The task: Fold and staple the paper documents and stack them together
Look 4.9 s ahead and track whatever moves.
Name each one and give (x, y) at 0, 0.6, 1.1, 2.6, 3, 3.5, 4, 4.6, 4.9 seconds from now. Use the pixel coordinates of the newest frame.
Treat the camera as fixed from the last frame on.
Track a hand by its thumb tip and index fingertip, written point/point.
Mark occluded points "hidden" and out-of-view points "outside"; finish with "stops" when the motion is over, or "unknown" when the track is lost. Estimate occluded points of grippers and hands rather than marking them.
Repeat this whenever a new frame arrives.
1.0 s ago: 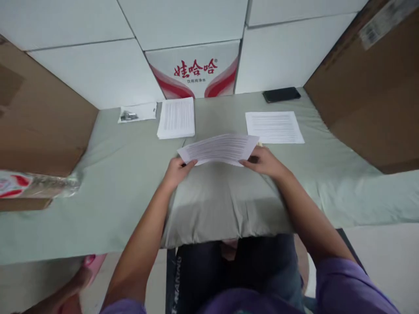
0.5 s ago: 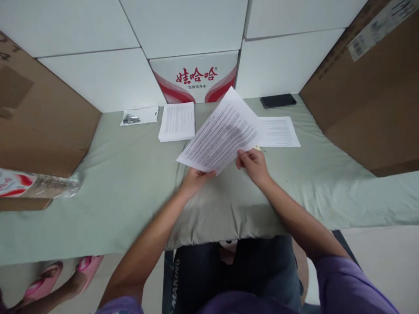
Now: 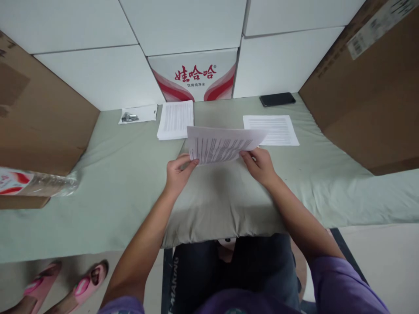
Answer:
white printed text document: (223, 145) (209, 164) (214, 166) (197, 148) (195, 143) (196, 143) (198, 144) (200, 146) (201, 147)
cream stapler: (253, 144) (253, 144) (253, 144) (244, 145) (242, 148) (242, 147) (241, 147) (239, 151) (238, 151)
left hand: (198, 160)/(200, 160) (190, 157)/(191, 162) (200, 163)/(204, 163) (200, 158)/(199, 160) (199, 155)/(199, 155) (198, 156)/(198, 155) (199, 157)/(200, 156) stops
right hand: (242, 152)/(241, 158) (234, 157)/(232, 153) (226, 161)/(221, 158) (240, 149)/(237, 142) (240, 151)/(236, 147) (241, 148)/(238, 146) (241, 148)/(237, 145) (237, 153)/(236, 150) (238, 149)/(235, 148)

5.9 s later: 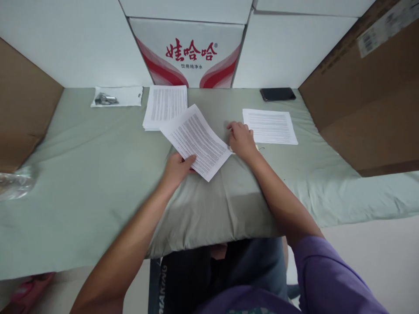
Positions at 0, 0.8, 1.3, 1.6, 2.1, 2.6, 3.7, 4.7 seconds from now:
white printed text document: (196, 142) (194, 141) (183, 140) (166, 127) (237, 168) (268, 175) (278, 129) (281, 114)
left hand: (197, 155)/(197, 155) (197, 155)/(196, 156) (187, 153)/(186, 154) (179, 147)/(176, 143) (211, 175)/(212, 169) (258, 191)/(254, 188) (245, 160)/(244, 161) (243, 164)/(245, 163)
right hand: (233, 133)/(226, 130) (231, 135)/(228, 130) (235, 123)/(233, 130) (220, 137)/(220, 145) (268, 175)/(266, 183) (285, 183)/(277, 179) (294, 118)/(293, 122) (285, 100)/(280, 98)

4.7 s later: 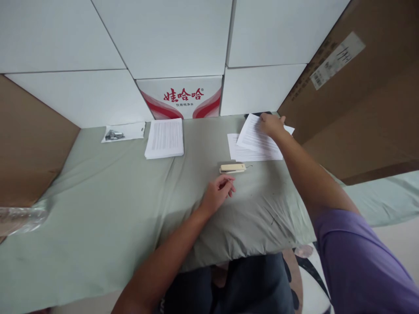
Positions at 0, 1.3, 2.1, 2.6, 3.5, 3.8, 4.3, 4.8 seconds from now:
white printed text document: (263, 135) (264, 146) (254, 148) stops
white sheet with dense text: (165, 137) (165, 137) (165, 137) (165, 137) (163, 137) (163, 138) (178, 129) (208, 160)
right hand: (264, 124)/(260, 123) (260, 128)/(255, 130) (245, 134)/(241, 135) (254, 145)/(251, 148) (204, 171)/(205, 175) (204, 175)/(205, 177) (216, 151)/(209, 157) (217, 161)/(215, 161)

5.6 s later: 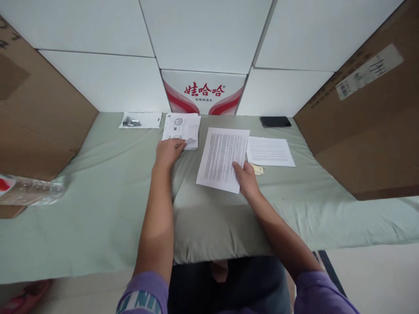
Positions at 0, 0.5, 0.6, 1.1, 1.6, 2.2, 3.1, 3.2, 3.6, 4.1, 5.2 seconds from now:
white sheet with dense text: (223, 159) (224, 159) (225, 162) (230, 174) hidden hidden hidden hidden hidden hidden hidden
white document with round stamps: (181, 130) (197, 122) (218, 130) (238, 169) (220, 159) (231, 177) (232, 173) (231, 173) (236, 173) (230, 173) (231, 196)
left hand: (185, 144)/(186, 143) (194, 135)/(198, 135) (212, 151)/(216, 150) (211, 168)/(208, 156) unknown
right hand: (234, 161)/(230, 160) (236, 160)/(231, 158) (239, 157)/(232, 157) (244, 170)/(236, 168) (235, 178)/(230, 172) (247, 179)/(243, 181) (245, 181)/(239, 178) (245, 180)/(239, 176) (254, 180)/(247, 179) (242, 182)/(238, 176) (240, 187)/(240, 197)

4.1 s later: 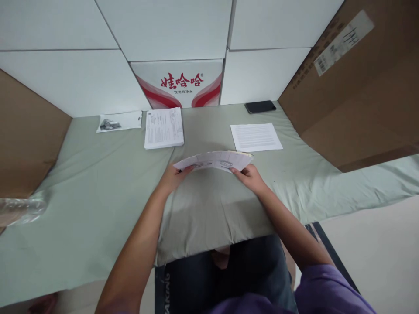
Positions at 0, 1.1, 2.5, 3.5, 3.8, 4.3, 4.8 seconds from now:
white document with round stamps: (213, 161) (211, 183) (206, 181) (205, 178) stops
left hand: (194, 166)/(195, 161) (200, 165)/(202, 169) (202, 162)/(198, 171) (202, 160)/(199, 168) (201, 161)/(199, 169) (202, 161)/(200, 169) (197, 160)/(196, 166)
right hand: (231, 170)/(227, 165) (228, 175)/(231, 185) (231, 157)/(231, 157) (234, 146)/(227, 143) (233, 145)/(226, 144) (232, 150)/(227, 144) (237, 141)/(231, 140)

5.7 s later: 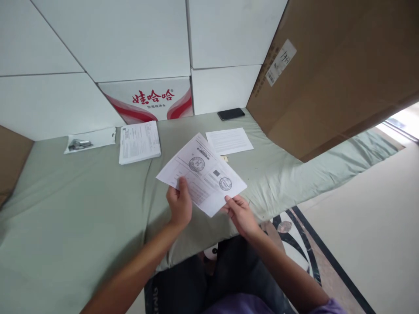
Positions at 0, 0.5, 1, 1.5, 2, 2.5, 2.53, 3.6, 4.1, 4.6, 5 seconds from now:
white document with round stamps: (202, 175) (234, 132) (228, 140) stops
left hand: (184, 177)/(187, 174) (222, 201)/(226, 202) (221, 202)/(223, 203) (220, 201)/(222, 203) (220, 202)/(222, 204) (157, 154)/(156, 150) (156, 155)/(153, 148) (144, 150)/(147, 147) (151, 154)/(153, 155) (150, 153)/(151, 155) (144, 150)/(144, 148)
right hand: (230, 194)/(226, 196) (253, 129)/(253, 131) (247, 136)/(245, 137) (243, 137)/(249, 128) (232, 143)/(233, 137) (186, 197)/(187, 197) (180, 205)/(183, 206) (173, 209)/(173, 211) stops

